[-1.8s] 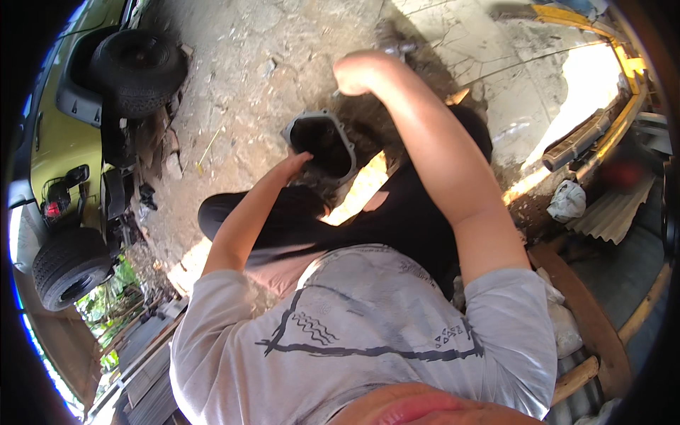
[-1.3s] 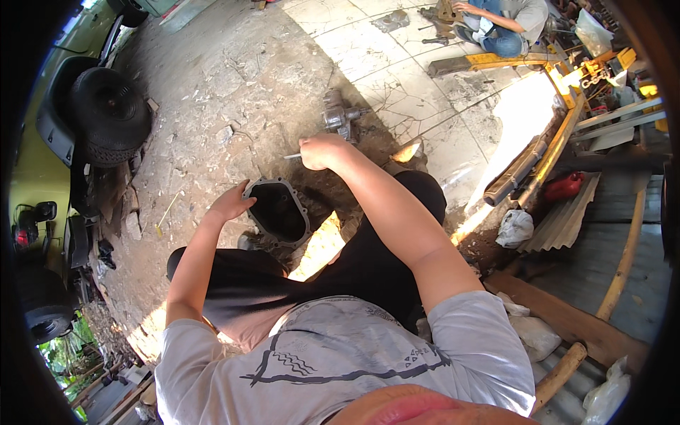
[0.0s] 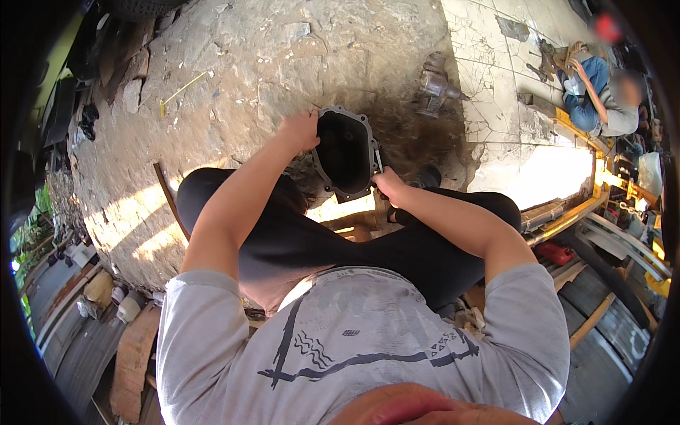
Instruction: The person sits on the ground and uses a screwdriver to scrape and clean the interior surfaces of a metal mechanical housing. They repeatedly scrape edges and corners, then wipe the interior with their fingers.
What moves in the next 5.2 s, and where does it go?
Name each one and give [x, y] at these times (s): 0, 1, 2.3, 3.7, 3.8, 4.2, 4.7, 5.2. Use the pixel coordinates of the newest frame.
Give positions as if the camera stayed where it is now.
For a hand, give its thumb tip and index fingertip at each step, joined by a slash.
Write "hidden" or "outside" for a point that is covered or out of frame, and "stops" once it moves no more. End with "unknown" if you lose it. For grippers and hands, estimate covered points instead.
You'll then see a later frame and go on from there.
gray metal mechanical housing: [345, 152] [364, 149] [365, 156] [368, 156] [368, 157] [360, 154] [364, 151] [367, 152]
screwdriver: [379, 161] [395, 142] [371, 144] hidden hidden hidden hidden [454, 138]
left hand: [316, 140]/[313, 110] [328, 150]/[308, 126] [318, 169]/[310, 149] [322, 172]/[314, 159] [320, 174]/[313, 161] [319, 173]/[311, 159] [318, 170]/[310, 155] [328, 166]/[312, 153]
right hand: [373, 174]/[375, 175] [402, 156]/[406, 150] [389, 149]/[385, 146] [366, 146]/[365, 145] [365, 152]/[363, 151] [356, 148]/[351, 143] [364, 150]/[360, 147] [457, 149]/[456, 150]

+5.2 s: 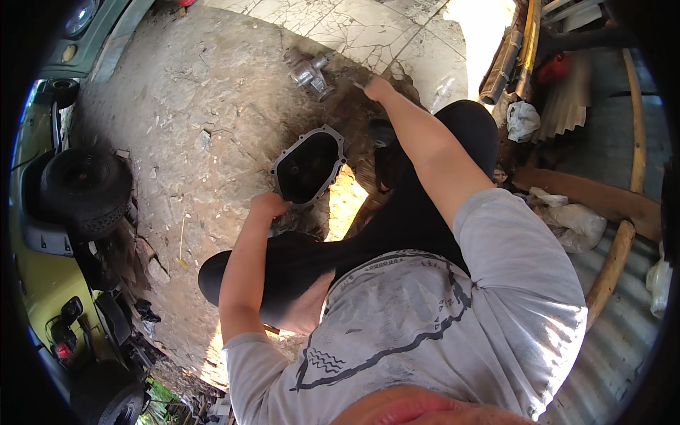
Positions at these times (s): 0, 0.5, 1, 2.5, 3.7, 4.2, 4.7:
screwdriver: [360, 86] [354, 114] [365, 114] hidden hidden hidden hidden
flat wooden stick: hidden hidden hidden [290, 91] [313, 157] [252, 117] [277, 129]
left hand: [291, 203]/[277, 206] [289, 209]/[274, 214] [293, 212]/[271, 207] [293, 210]/[291, 206] [298, 208]/[294, 204] stops
right hand: [369, 91]/[371, 91] [366, 115]/[371, 113] [338, 128]/[335, 126] [307, 86]/[310, 79] [317, 140]/[315, 137] [277, 122]/[276, 113] [326, 153]/[326, 150]

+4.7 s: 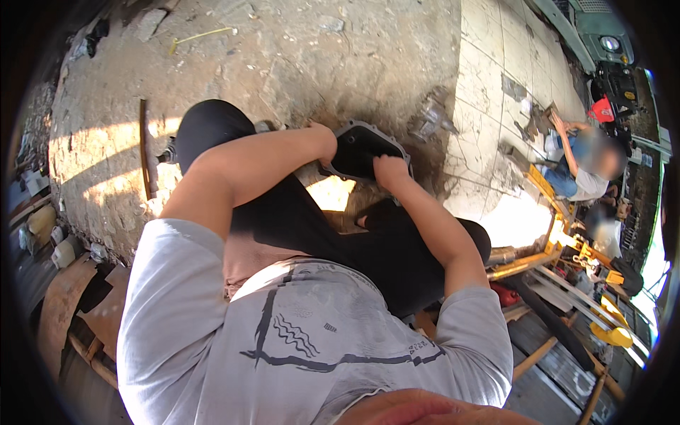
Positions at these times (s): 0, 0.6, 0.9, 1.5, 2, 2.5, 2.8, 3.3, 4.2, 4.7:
flat wooden stick: [427, 136] [412, 158] [408, 157] [402, 156] [390, 141] [439, 130] [396, 137] [398, 134] [413, 141] [402, 142]
left hand: [322, 166]/[320, 154] [320, 165]/[319, 154] [322, 164]/[318, 154] [318, 174]/[325, 144] [311, 173]/[315, 129] stops
right hand: [381, 166]/[381, 163] [433, 164]/[437, 155] [388, 161]/[390, 158] [420, 164]/[429, 161] [406, 141]/[411, 139] [437, 154]/[433, 149] [400, 162]/[400, 150] [405, 160]/[415, 144] [422, 149]/[426, 150] [420, 151]/[422, 152]

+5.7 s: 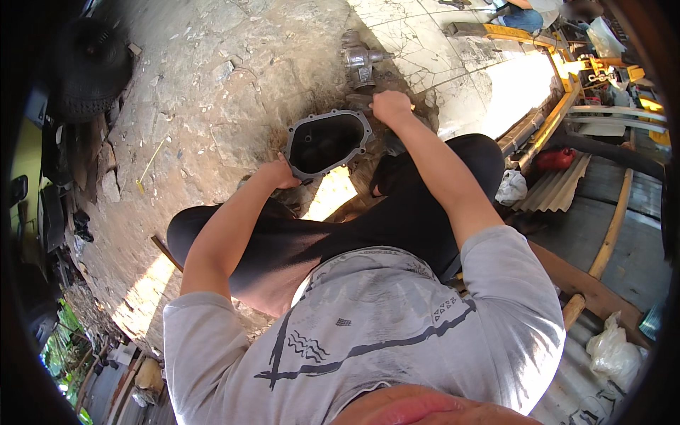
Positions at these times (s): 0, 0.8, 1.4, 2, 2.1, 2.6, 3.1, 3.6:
flat wooden stick: [360, 102] [343, 101] [359, 103] hidden hidden hidden hidden hidden
left hand: [299, 183]/[278, 152] [298, 183]/[279, 152] [302, 185]/[281, 154] [298, 169]/[276, 137] [306, 163]/[287, 132] [294, 174]/[268, 145] [300, 175]/[273, 147] [307, 169]/[281, 141]
right hand: [366, 103]/[372, 99] [359, 104]/[360, 99] [371, 107]/[375, 102] [370, 126]/[375, 130] [386, 124]/[388, 124] [378, 103]/[383, 102] [371, 101]/[379, 101] [361, 100]/[362, 96]

